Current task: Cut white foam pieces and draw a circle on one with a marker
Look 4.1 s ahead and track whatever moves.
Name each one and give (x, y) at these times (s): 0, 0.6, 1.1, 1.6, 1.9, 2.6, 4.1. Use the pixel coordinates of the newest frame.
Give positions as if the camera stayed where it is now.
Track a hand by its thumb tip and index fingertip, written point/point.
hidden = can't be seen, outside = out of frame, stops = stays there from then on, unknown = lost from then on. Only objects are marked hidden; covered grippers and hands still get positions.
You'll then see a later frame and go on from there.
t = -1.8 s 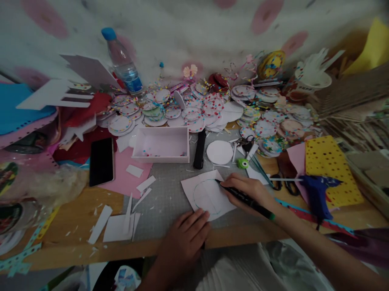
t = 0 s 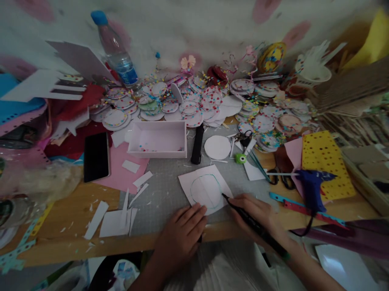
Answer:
black marker with green band: (255, 226) (250, 244) (233, 237) (218, 221) (215, 210) (224, 212) (251, 205)
black marker cap: hidden (196, 241) (196, 241) (195, 241) (195, 241) (196, 240) (189, 227)
left hand: (200, 230)/(208, 220) (196, 236)/(204, 223) (193, 236)/(202, 222) (194, 237)/(202, 222) (193, 236)/(202, 224) (193, 236)/(202, 224) (187, 223)/(194, 210)
right hand: (237, 210)/(229, 207) (230, 222)/(222, 220) (216, 219)/(207, 217) (203, 208)/(195, 206) (202, 197)/(196, 195) (206, 201)/(201, 199) (233, 190)/(232, 188)

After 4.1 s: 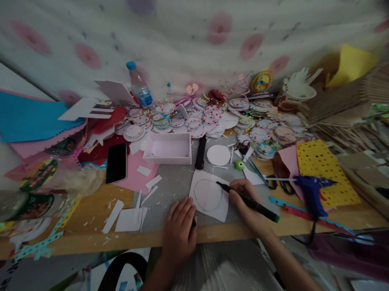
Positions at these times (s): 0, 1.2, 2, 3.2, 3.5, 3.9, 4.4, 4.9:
black marker with green band: (248, 201) (222, 197) (230, 199) (220, 198) (228, 198) (235, 198) (236, 190) (222, 193)
white foam square with drawn circle: (209, 196) (207, 195) (208, 194) (208, 195) (208, 197) (208, 198) (207, 201) (191, 204)
black marker cap: (194, 223) (194, 223) (195, 223) (194, 223) (193, 224) (194, 223) (195, 225) (165, 201)
left hand: (192, 220)/(198, 208) (192, 221)/(197, 206) (191, 223)/(197, 206) (191, 221)/(198, 207) (190, 222)/(197, 209) (191, 224)/(198, 210) (194, 223)/(199, 212) (169, 206)/(173, 203)
right hand: (232, 189)/(231, 187) (211, 193)/(210, 190) (214, 194)/(218, 201) (210, 195)/(207, 193) (214, 191)/(214, 195) (222, 192)/(221, 195) (226, 183)/(224, 181) (211, 184)/(201, 190)

